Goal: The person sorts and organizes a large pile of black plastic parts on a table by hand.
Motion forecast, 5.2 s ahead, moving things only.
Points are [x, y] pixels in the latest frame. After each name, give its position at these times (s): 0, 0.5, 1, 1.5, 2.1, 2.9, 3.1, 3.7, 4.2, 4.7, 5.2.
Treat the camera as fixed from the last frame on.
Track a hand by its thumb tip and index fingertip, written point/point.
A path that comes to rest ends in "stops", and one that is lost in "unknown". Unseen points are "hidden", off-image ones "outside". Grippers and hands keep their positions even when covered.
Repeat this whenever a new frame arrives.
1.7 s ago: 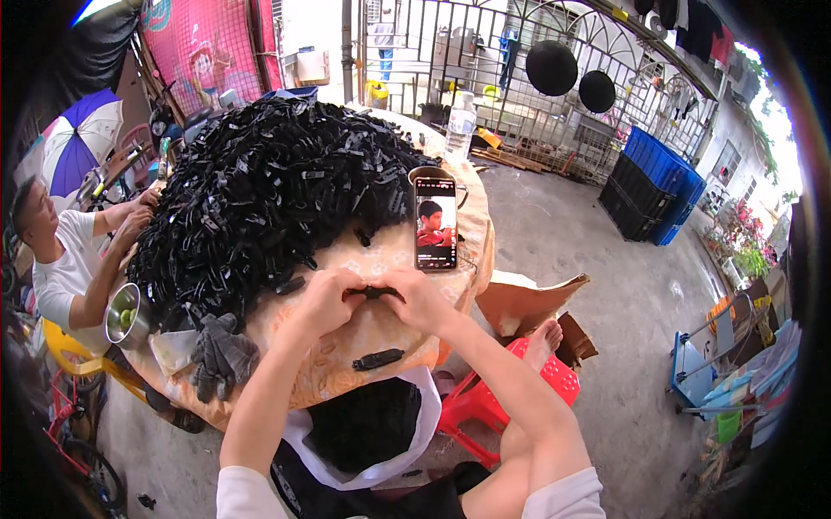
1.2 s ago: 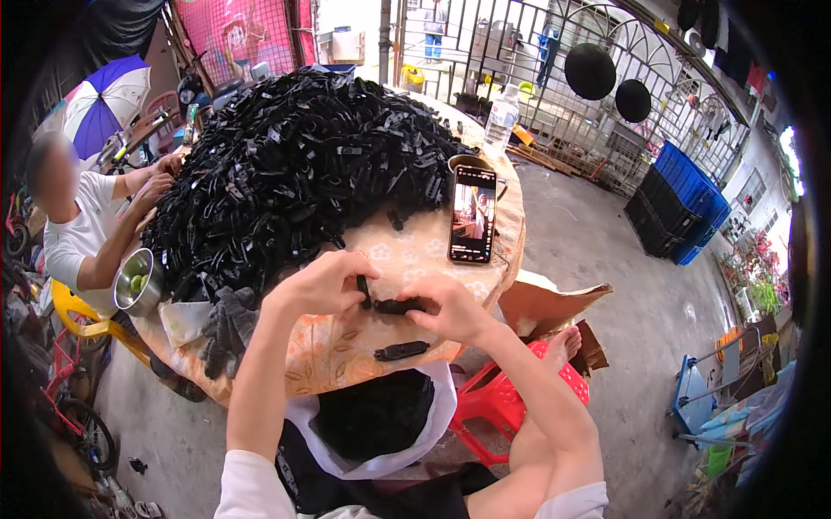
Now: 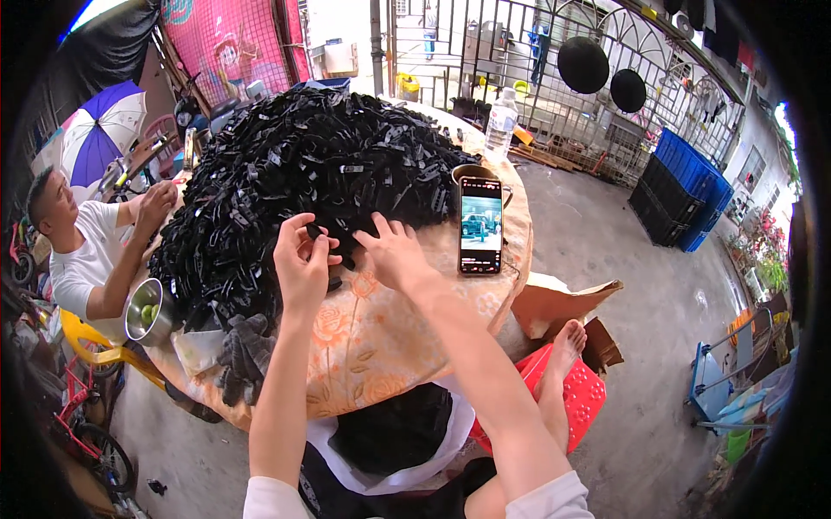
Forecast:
black plastic clip: hidden [393, 291] [400, 303] [400, 303] [404, 303] [404, 301] [405, 302] [409, 313] [425, 320] [395, 335] [395, 335]
black plastic piece: [313, 232] [336, 237] [389, 277] [412, 291] [407, 298] hidden hidden hidden hidden hidden hidden
black plastic clip: hidden hidden [412, 241] [412, 241] [412, 241] [412, 241] [412, 241] [412, 241] [409, 256] [407, 271] [398, 273]
left hand: [322, 234]/[314, 215] [346, 244]/[343, 227] [393, 271]/[392, 265] [386, 271]/[384, 270] [399, 295]/[398, 288] [404, 288]/[401, 283] [405, 286]/[403, 281] [402, 316]/[406, 303] [410, 322]/[432, 308] [402, 320]/[400, 315] [403, 287]/[392, 262]
right hand: [377, 256]/[360, 234] [395, 300]/[392, 285] [407, 295]/[404, 269] [417, 299]/[417, 287] [409, 306]/[413, 297] [411, 299]/[413, 292] [413, 301]/[413, 292] [422, 310]/[411, 296] [405, 249]/[403, 243] [414, 284]/[403, 256] [406, 278]/[392, 268]

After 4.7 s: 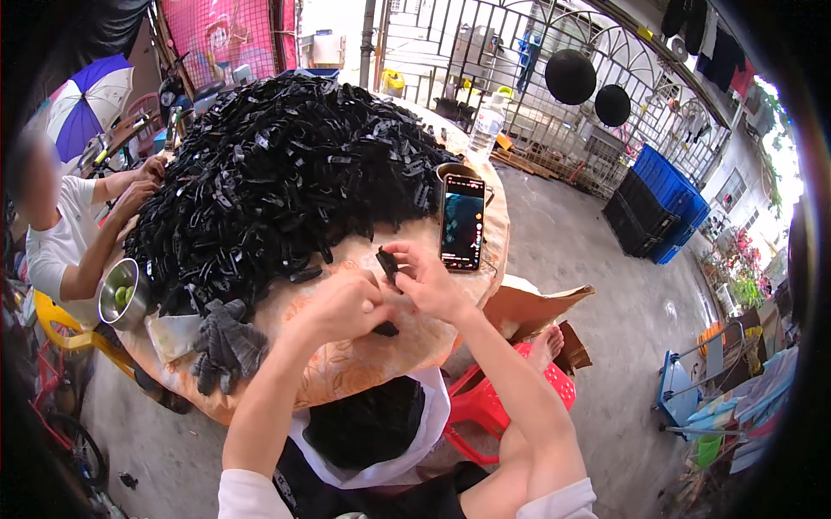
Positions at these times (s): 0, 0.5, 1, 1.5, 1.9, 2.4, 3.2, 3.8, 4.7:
left hand: [381, 313]/[380, 308] [383, 280]/[373, 255] [381, 283]/[373, 274] [355, 256]/[352, 259] [374, 259]/[376, 269] [377, 277]/[372, 262] [380, 275]/[379, 265] stops
right hand: [394, 278]/[384, 250] [386, 272]/[372, 261] [381, 274]/[374, 265] [384, 283]/[382, 264] [383, 287]/[377, 269] [386, 280]/[383, 261] [388, 274]/[384, 273] [384, 283]/[382, 274] [388, 274]/[382, 280]

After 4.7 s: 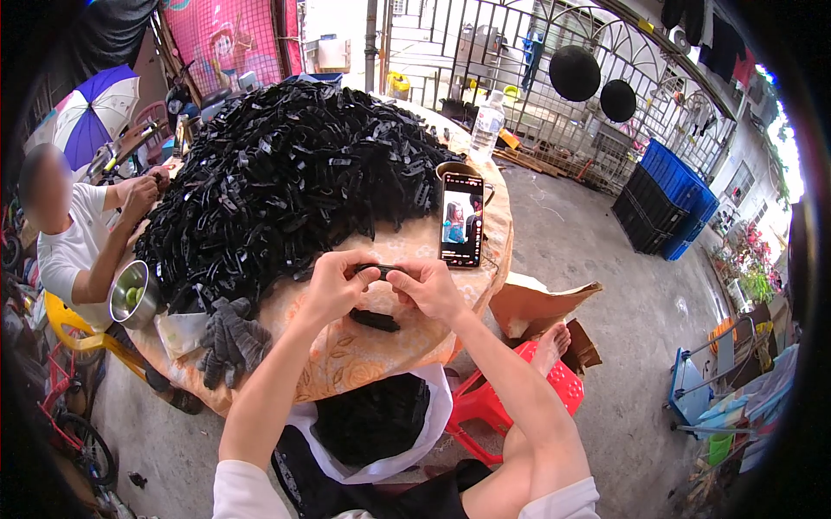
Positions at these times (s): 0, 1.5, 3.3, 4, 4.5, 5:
black plastic clip: [379, 271] [361, 312] stops
black plastic clip: hidden [336, 256] [380, 261] [379, 265] [384, 283] [380, 297]
left hand: [379, 271]/[378, 266] [349, 253]/[342, 220] [379, 273]/[373, 252] [375, 270]/[370, 259] [317, 233]/[321, 224] [327, 264]/[337, 245]
right hand: [388, 271]/[383, 277] [384, 270]/[382, 261] [388, 268]/[387, 252] [385, 274]/[384, 256] [386, 283]/[384, 271] [376, 301]/[376, 288]

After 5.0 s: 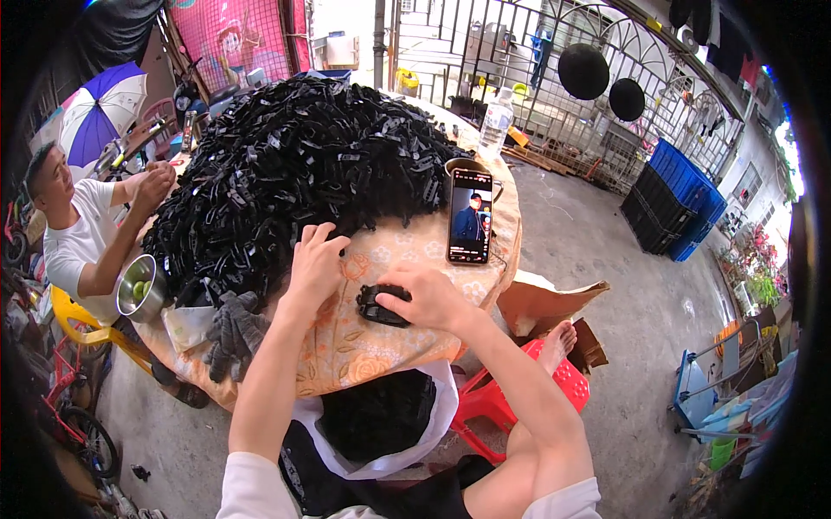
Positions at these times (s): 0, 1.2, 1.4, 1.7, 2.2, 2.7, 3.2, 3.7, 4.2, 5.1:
black plastic clip: [387, 292] [373, 315] stops
black plastic clip: hidden [384, 282] [388, 286] [391, 284] [391, 284] [388, 282] [386, 282] [376, 309] stops
black plastic piece: hidden [351, 234] [376, 254] [382, 258] [398, 258] [391, 277] hidden hidden hidden hidden
black plastic clip: hidden hidden hidden hidden hidden hidden hidden hidden [366, 237] [385, 277]
left hand: [334, 259]/[344, 240] [353, 237]/[349, 224] [377, 259]/[373, 246] [387, 267]/[381, 247] [370, 253]/[377, 240] [383, 280]/[385, 272] [380, 277]/[383, 271] [344, 257]/[351, 225] [353, 246]/[355, 235] [359, 258]/[359, 250]
right hand: [383, 297]/[383, 284] [409, 289]/[406, 280] [410, 291]/[408, 285] [395, 254]/[392, 265] [403, 265]/[398, 253] [397, 285]/[391, 275] [400, 284]/[391, 271] [392, 310]/[383, 299] [381, 264]/[382, 228] [400, 273]/[398, 274]

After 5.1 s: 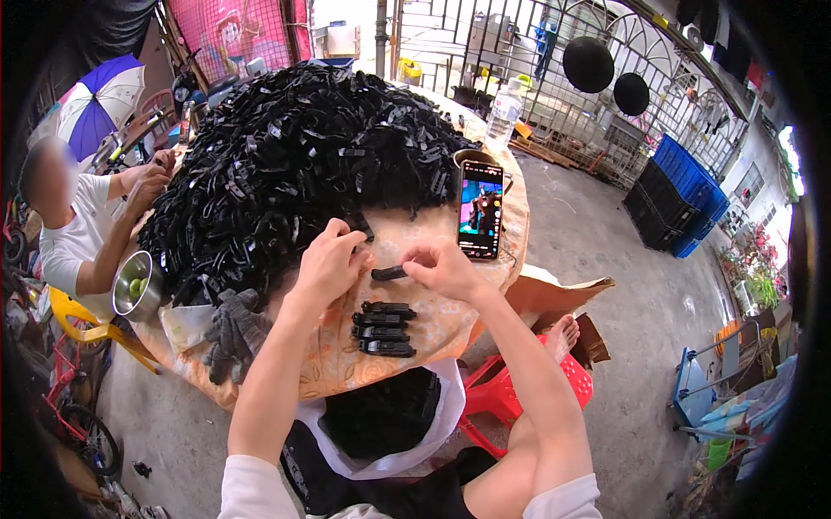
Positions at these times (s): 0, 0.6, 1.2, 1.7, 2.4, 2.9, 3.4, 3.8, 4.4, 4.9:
black plastic clip: [387, 349] [387, 349] [387, 349] [387, 349] [387, 349] [387, 349] [387, 349] [389, 376] hidden hidden
black plastic clip: [382, 333] [382, 333] [382, 333] [382, 333] [382, 333] [382, 333] [382, 333] [380, 358] stops
black plastic clip: [379, 319] [379, 319] [379, 319] [379, 319] [379, 319] [379, 319] [379, 319] [379, 343] stops
black plastic clip: [388, 309] [388, 309] [388, 309] [388, 309] [388, 309] [388, 309] [388, 309] [382, 330] stops
black plastic clip: [390, 272] [385, 272] [390, 275] [384, 276] [392, 274] [388, 286] [386, 293] [378, 317] stops
black plastic piece: [357, 245] [354, 242] [391, 254] [394, 270] hidden hidden hidden hidden hidden hidden
black plastic clip: hidden hidden [361, 226] [361, 226] [361, 226] [361, 226] [361, 226] [361, 226] [361, 238] [375, 276]
black plastic piece: hidden hidden hidden hidden hidden hidden hidden hidden [340, 241] [358, 242]
left hand: [363, 252]/[363, 244] [347, 251]/[353, 234] [379, 257]/[381, 244] [381, 263]/[379, 259] [379, 264]/[377, 259] [336, 244]/[345, 227] [344, 249]/[352, 228] [334, 250]/[338, 230] [330, 249]/[341, 226] [347, 234]/[352, 226]
right hand: [406, 268]/[404, 268] [400, 278]/[400, 264] [395, 265]/[396, 248] [396, 279]/[394, 267] [396, 278]/[389, 264] [394, 291]/[394, 275] [381, 304]/[381, 283] [376, 323]/[377, 307] [367, 264]/[372, 254] [403, 285]/[401, 279]

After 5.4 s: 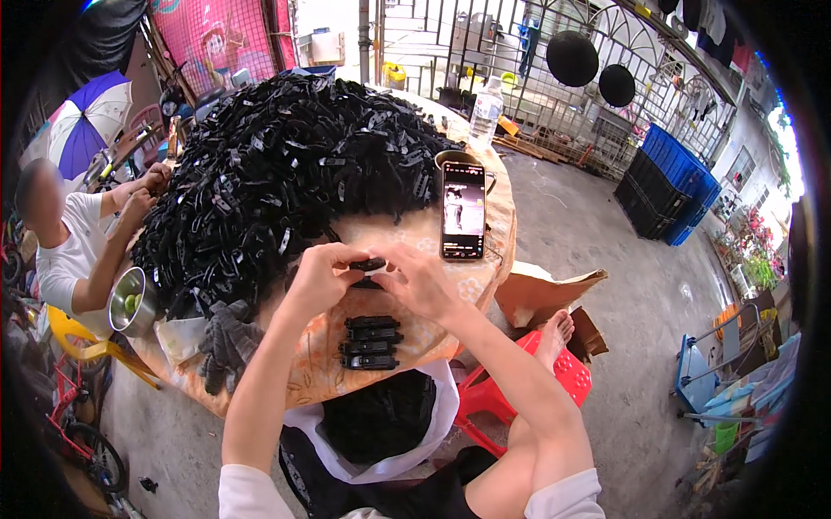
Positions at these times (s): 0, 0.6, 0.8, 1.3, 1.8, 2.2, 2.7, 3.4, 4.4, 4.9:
black plastic clip: [369, 362] [369, 362] [369, 362] [369, 362] [369, 362] [369, 362] [372, 385] hidden hidden hidden
black plastic clip: [367, 348] [367, 348] [367, 348] [367, 348] [367, 348] [367, 348] [369, 370] hidden hidden hidden
black plastic clip: [374, 335] [374, 335] [374, 335] [374, 335] [374, 335] [374, 335] [379, 357] hidden hidden hidden
black plastic clip: [371, 322] [371, 322] [371, 322] [371, 322] [371, 322] [371, 322] [378, 344] [378, 358] stops
black plastic clip: [365, 283] [362, 277] [363, 276] [361, 278] [369, 278] [369, 286] [370, 329] [371, 342] stops
black plastic piece: hidden hidden hidden hidden hidden hidden hidden [334, 240] [365, 260] [384, 283]
left hand: [355, 274]/[367, 255] [359, 284]/[366, 268] [358, 283]/[366, 268] [361, 285]/[367, 270] [341, 279]/[355, 264] [317, 258]/[322, 234] [335, 261]/[338, 249] [329, 245]/[334, 229] [351, 246]/[356, 254] [365, 262]/[366, 257]
right hand: [377, 280]/[376, 252] [382, 285]/[376, 278] [384, 283]/[376, 278] [380, 288]/[373, 279] [383, 287]/[380, 265] [378, 295]/[371, 276] [390, 337]/[374, 323] [369, 242]/[381, 228] [387, 266]/[382, 258] [369, 290]/[371, 279]

